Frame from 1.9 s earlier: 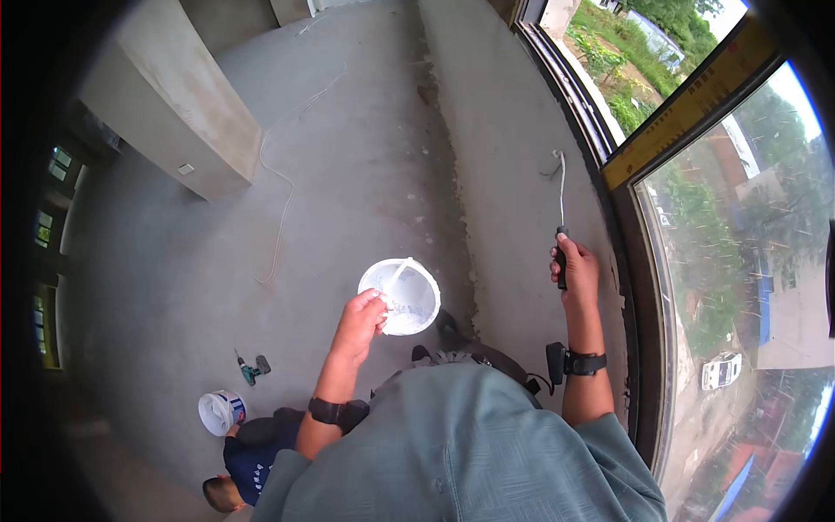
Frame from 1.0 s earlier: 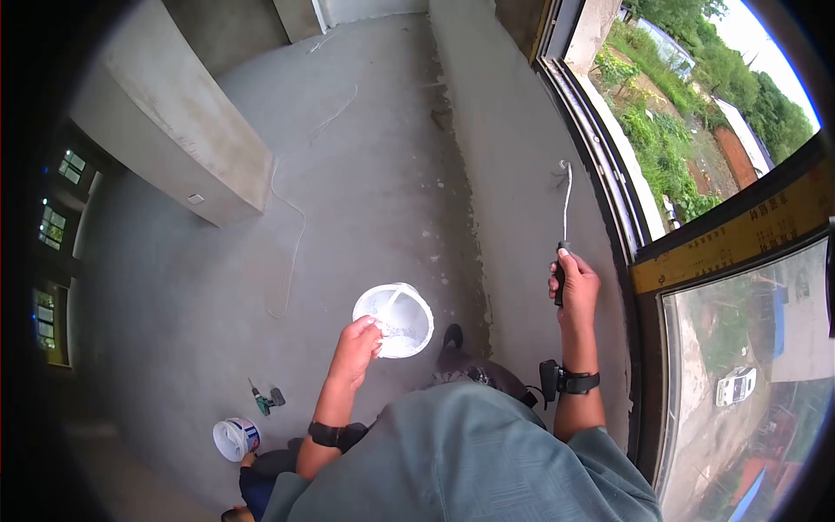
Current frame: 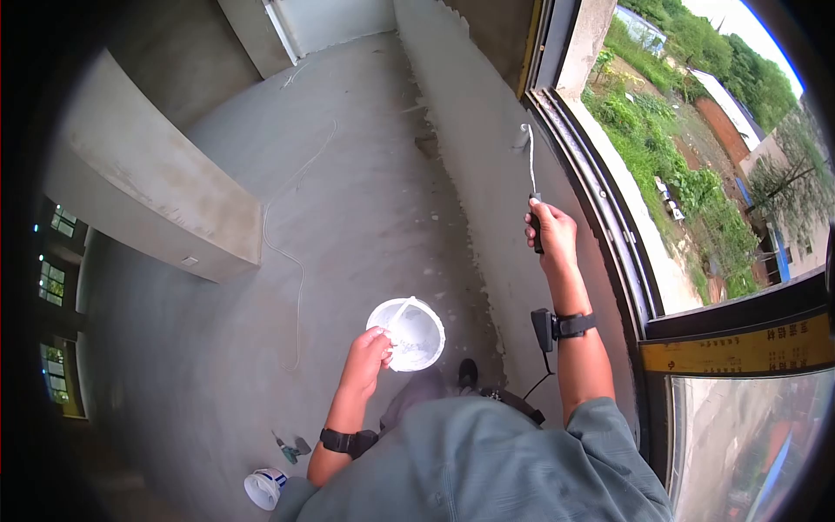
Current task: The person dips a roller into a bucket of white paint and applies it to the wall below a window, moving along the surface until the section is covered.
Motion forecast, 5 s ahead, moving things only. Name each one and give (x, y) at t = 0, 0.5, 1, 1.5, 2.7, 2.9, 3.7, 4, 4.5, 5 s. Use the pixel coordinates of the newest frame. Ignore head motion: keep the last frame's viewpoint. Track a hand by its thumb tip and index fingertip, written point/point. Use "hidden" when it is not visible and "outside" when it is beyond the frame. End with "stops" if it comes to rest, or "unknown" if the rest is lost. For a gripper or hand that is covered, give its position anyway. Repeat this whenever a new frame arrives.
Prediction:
small white paint bucket: (406, 334) (409, 291) (398, 295) (360, 304) (394, 284) (377, 290) (339, 297) (356, 278) (355, 271) (336, 222)
paint roller with black handle: (534, 187) (575, 315) (552, 265) (499, 142) (560, 300) (531, 243) (520, 228) (551, 302) (535, 266) (489, 137)
left hand: (388, 337)/(391, 342) (401, 292)/(402, 298) (389, 299)/(391, 302) (352, 307)/(356, 313) (384, 283)/(387, 289) (367, 294)/(371, 299) (329, 302)/(332, 302) (347, 282)/(350, 284) (346, 273)/(347, 276) (327, 228)/(330, 230)
right hand: (533, 202)/(528, 208) (573, 347)/(568, 346) (553, 290)/(548, 293) (499, 151)/(499, 160) (561, 328)/(557, 333) (534, 264)/(532, 272) (523, 246)/(522, 257) (551, 327)/(549, 330) (535, 290)/(531, 293) (490, 151)/(488, 160)

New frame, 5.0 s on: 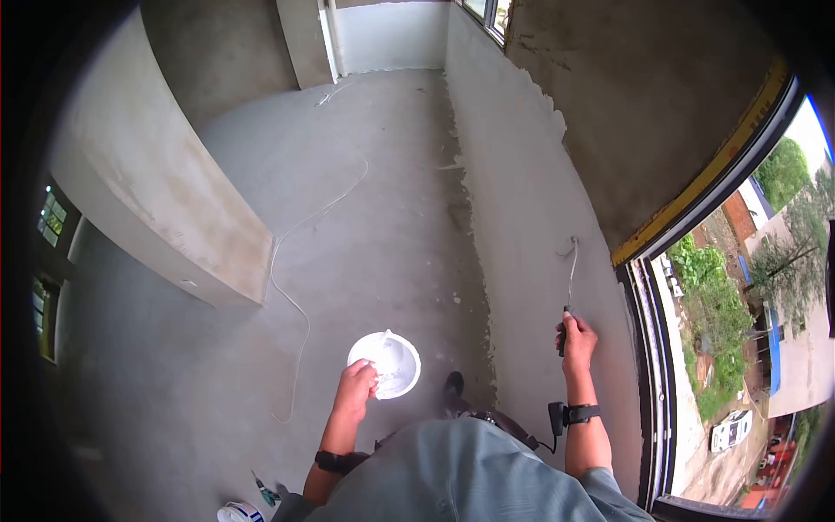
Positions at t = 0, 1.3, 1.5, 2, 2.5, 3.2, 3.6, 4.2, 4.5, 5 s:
small white paint bucket: (385, 364) (437, 268) (442, 268) (419, 276) (388, 280) (406, 256) (396, 255) (399, 206) (410, 182) (425, 168)
paint roller with black handle: (569, 296) (579, 314) (586, 344) (566, 263) (543, 193) (575, 302) (565, 273) (532, 154) (520, 119) (522, 131)
left hand: (373, 368)/(377, 372) (427, 268)/(429, 272) (433, 266)/(435, 271) (410, 276)/(412, 281) (377, 281)/(380, 286) (399, 256)/(401, 260) (389, 253)/(391, 257) (389, 207)/(390, 211) (395, 183)/(398, 189) (412, 166)/(415, 171)
right hand: (567, 315)/(561, 322) (578, 337)/(572, 343) (583, 368)/(577, 372) (565, 284)/(559, 290) (543, 201)/(539, 210) (573, 322)/(567, 328) (562, 292)/(557, 298) (530, 164)/(527, 170) (517, 125)/(515, 131) (520, 139)/(518, 144)

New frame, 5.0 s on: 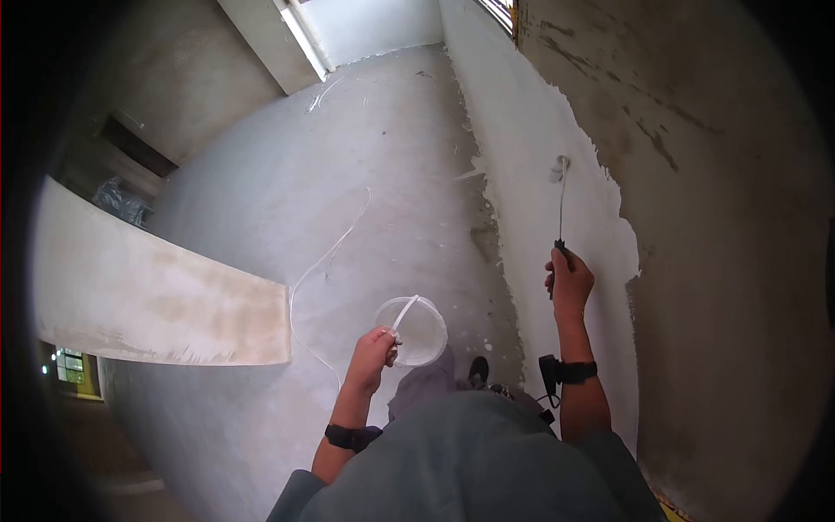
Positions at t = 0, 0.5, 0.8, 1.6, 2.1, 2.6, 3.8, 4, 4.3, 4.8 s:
small white paint bucket: (411, 330) (444, 256) (424, 228) (366, 189) (364, 146) (365, 117) (372, 107) (373, 105) (364, 109) (355, 113)
paint roller with black handle: (560, 230) (580, 335) (563, 259) (508, 126) (490, 76) (479, 52) (498, 86) (495, 84) (491, 75) (487, 71)
left hand: (392, 333)/(397, 341) (427, 256)/(430, 262) (415, 229)/(416, 234) (358, 194)/(360, 198) (354, 151)/(356, 152) (356, 123)/(358, 123) (367, 108)/(369, 111) (367, 107)/(369, 110) (359, 110)/(361, 112) (349, 115)/(351, 117)
right hand: (555, 252)/(552, 251) (575, 363)/(572, 362) (557, 282)/(556, 284) (507, 136)/(506, 145) (488, 83)/(488, 90) (478, 56)/(479, 63) (498, 93)/(497, 101) (495, 92)/(494, 99) (491, 82)/(490, 89) (486, 75)/(487, 82)

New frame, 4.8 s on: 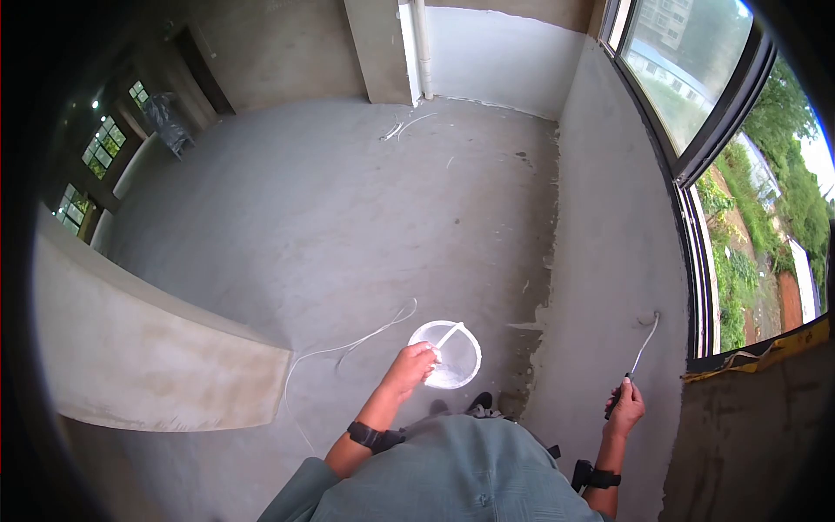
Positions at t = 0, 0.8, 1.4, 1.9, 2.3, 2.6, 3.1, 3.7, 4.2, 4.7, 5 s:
small white paint bucket: (446, 355) (444, 356) (443, 360) (447, 361) (453, 360) (464, 359) (460, 351) (457, 349) (499, 350) (529, 343) (540, 321)
paint roller with black handle: (633, 367) (630, 382) (630, 383) (630, 384) (629, 391) (628, 400) (636, 358) (645, 267) (651, 307) (647, 382) (648, 382)
left hand: (435, 354)/(438, 360) (435, 355)/(437, 362) (435, 359)/(437, 367) (439, 359)/(441, 367) (445, 359)/(446, 366) (454, 357)/(456, 365) (452, 350)/(454, 357) (444, 351)/(447, 355) (484, 352)/(485, 355) (514, 338)/(514, 344) (528, 313)/(528, 317)
right hand: (628, 379)/(622, 379) (624, 394)/(618, 394) (624, 396)/(617, 397) (624, 397)/(618, 398) (621, 406)/(615, 405) (619, 415)/(612, 417) (631, 372)/(624, 373) (646, 271)/(639, 271) (647, 315)/(643, 318) (637, 399)/(635, 403) (639, 398)/(635, 401)

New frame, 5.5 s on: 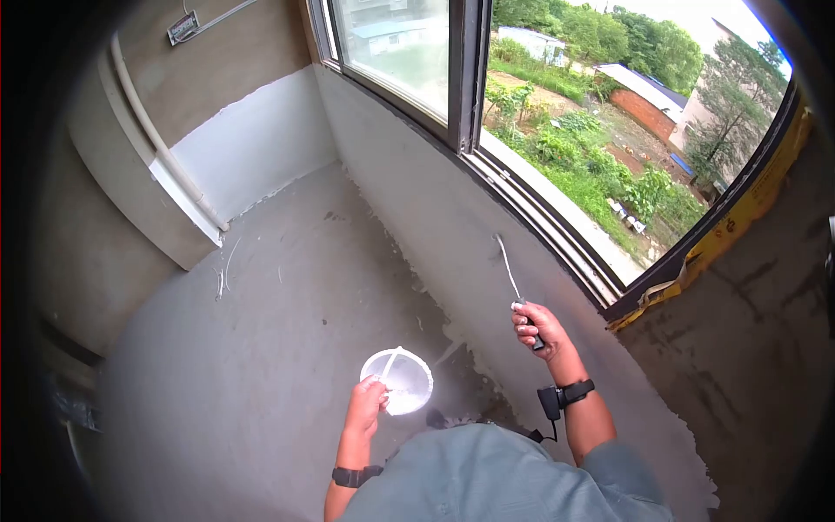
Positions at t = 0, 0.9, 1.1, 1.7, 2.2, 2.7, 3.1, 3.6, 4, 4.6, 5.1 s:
small white paint bucket: (397, 381) (389, 356) (392, 343) (358, 296) (354, 288) (367, 260) (389, 253) (399, 256) (376, 253) (359, 258) (350, 263)
paint roller with black handle: (517, 292) (532, 318) (517, 298) (443, 208) (413, 176) (437, 192) (485, 244) (509, 270) (478, 230) (434, 183) (422, 173)
left hand: (383, 385)/(387, 388) (374, 361)/(377, 364) (375, 348)/(378, 351) (349, 305)/(352, 306) (345, 296)/(346, 295) (354, 264)/(356, 266) (375, 252)/(376, 256) (383, 252)/(383, 256) (358, 253)/(358, 256) (339, 260)/(341, 261) (335, 268)/(338, 271)
right hand: (518, 305)/(521, 311) (536, 337)/(530, 340) (520, 314)/(516, 319) (443, 217)/(447, 223) (409, 185)/(412, 190) (436, 203)/(441, 211) (485, 261)/(482, 267) (510, 292)/(506, 294) (478, 245)/(474, 251) (433, 195)/(436, 205) (420, 183)/(422, 191)

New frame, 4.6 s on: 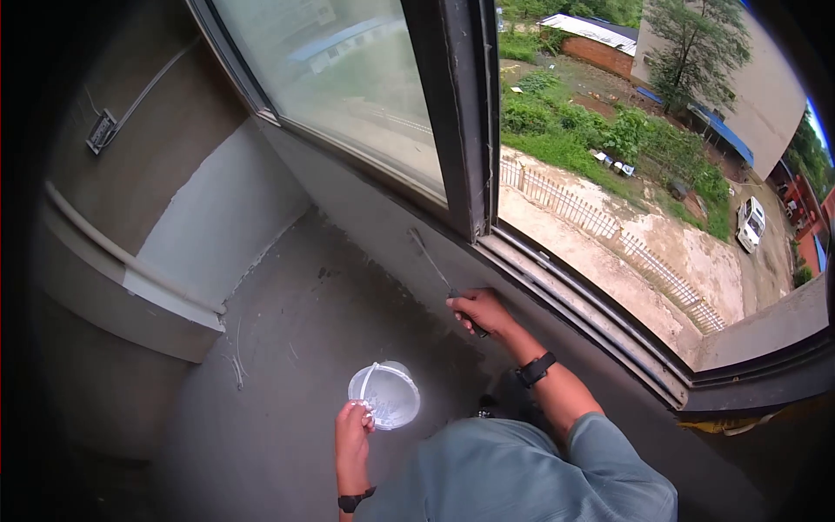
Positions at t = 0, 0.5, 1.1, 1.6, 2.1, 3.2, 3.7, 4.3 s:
small white paint bucket: (385, 395) (377, 405) (399, 390) (423, 381) (403, 383) (373, 411) (401, 396) (420, 386)
paint roller with black handle: (446, 283) (425, 272) (510, 334) (577, 390) (509, 330) (395, 249) (456, 298) (566, 377)
left hand: (364, 405)/(366, 408) (363, 415)/(367, 417) (383, 396)/(388, 401) (405, 383)/(409, 389) (385, 389)/(390, 395) (361, 418)/(365, 420) (384, 400)/(388, 405) (404, 389)/(407, 392)
right hand: (450, 302)/(458, 314) (428, 288)/(433, 296) (518, 360)/(512, 358) (588, 425)/(580, 418) (518, 356)/(511, 354) (398, 262)/(403, 272) (461, 318)/(462, 324) (577, 411)/(570, 406)

